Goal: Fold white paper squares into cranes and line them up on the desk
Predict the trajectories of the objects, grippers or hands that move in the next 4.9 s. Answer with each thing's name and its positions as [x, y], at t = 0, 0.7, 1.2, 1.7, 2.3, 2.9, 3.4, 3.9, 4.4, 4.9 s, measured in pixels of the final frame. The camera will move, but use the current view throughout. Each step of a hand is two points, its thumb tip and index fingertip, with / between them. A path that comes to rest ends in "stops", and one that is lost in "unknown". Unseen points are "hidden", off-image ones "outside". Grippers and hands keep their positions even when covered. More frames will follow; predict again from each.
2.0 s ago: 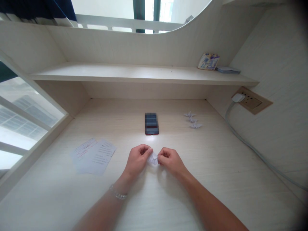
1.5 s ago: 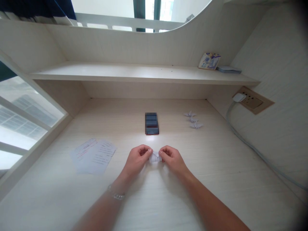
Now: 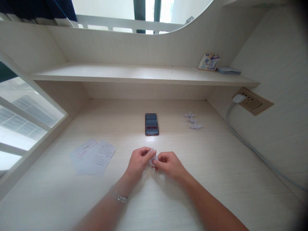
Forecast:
left hand: [156, 152]/[156, 156] [158, 158]/[155, 149] [158, 159]/[157, 155] [158, 157]/[157, 156] [157, 156]/[156, 155] [157, 157]/[157, 157] [156, 158]/[158, 159] [157, 159]/[158, 160] [156, 158]/[158, 157] [156, 155]/[157, 153]
right hand: [153, 161]/[154, 168] [162, 149]/[161, 152] [158, 155]/[158, 155] [158, 156]/[158, 156] [159, 156]/[158, 155] [161, 156]/[160, 153] [162, 156]/[161, 153] [163, 154]/[161, 154] [160, 156]/[159, 158] [160, 154]/[159, 155]

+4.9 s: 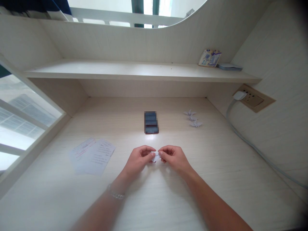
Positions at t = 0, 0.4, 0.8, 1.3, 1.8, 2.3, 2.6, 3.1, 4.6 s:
left hand: [156, 154]/[156, 151] [157, 157]/[158, 151] [157, 160]/[157, 149] [154, 154]/[154, 149] [153, 154]/[154, 150] [154, 156]/[155, 150] [153, 152]/[155, 149] [153, 149]/[155, 155] [153, 153]/[155, 156]

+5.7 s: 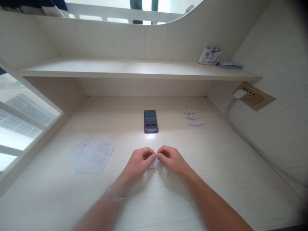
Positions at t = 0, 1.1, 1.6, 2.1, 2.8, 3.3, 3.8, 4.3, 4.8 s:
partly folded white origami paper: [154, 162] [157, 156] [157, 160] [156, 158] [157, 159] [156, 154] [157, 152] [156, 148] [156, 148]
left hand: [155, 155]/[156, 158] [155, 153]/[156, 154] [155, 156]/[157, 159] [156, 156]/[157, 159] [157, 156]/[158, 159] [154, 152]/[155, 154] [156, 156]/[158, 150] [154, 149]/[155, 150] [154, 149]/[155, 149]
right hand: [159, 154]/[159, 157] [163, 150]/[162, 153] [162, 158]/[160, 162] [159, 156]/[158, 158] [161, 156]/[159, 158] [161, 150]/[161, 151] [162, 146]/[159, 147] [156, 153]/[159, 139] [161, 145]/[159, 145]

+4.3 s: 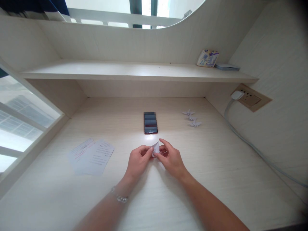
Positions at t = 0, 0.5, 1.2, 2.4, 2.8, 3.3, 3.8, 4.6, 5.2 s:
partly folded white origami paper: [156, 149] [156, 148] [157, 151] [154, 148] [155, 147] [158, 150] [152, 147] [158, 161] [156, 155]
left hand: [154, 149]/[155, 151] [154, 149]/[155, 150] [156, 150]/[160, 148] [152, 146]/[156, 148] [154, 151]/[153, 142] [157, 156]/[156, 143] [151, 150]/[154, 144] [158, 159]/[158, 165] [156, 159]/[162, 151]
right hand: [156, 153]/[159, 139] [161, 146]/[158, 145] [161, 148]/[158, 148] [160, 148]/[158, 149] [158, 148]/[159, 150] [159, 149]/[155, 153] [160, 149]/[153, 145] [162, 151]/[159, 149] [161, 150]/[157, 149]

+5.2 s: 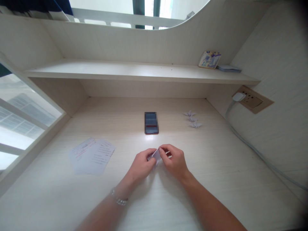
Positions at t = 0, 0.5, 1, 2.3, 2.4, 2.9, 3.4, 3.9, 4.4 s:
left hand: [156, 159]/[162, 151] [153, 151]/[155, 148] [154, 150]/[156, 148] [157, 155]/[158, 148] [157, 154]/[158, 148] [159, 155]/[158, 148] [157, 154]/[158, 149] [158, 154]/[158, 149] [158, 153]/[161, 150]
right hand: [162, 150]/[158, 150] [160, 149]/[157, 149] [158, 155]/[156, 155] [158, 153]/[155, 150] stops

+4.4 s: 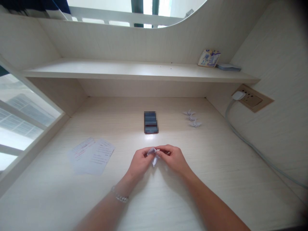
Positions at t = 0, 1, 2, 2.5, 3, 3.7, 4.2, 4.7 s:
left hand: [157, 153]/[161, 149] [160, 157]/[162, 162] [154, 150]/[155, 144] [154, 153]/[157, 144] [152, 151]/[155, 143] [153, 154]/[157, 145] stops

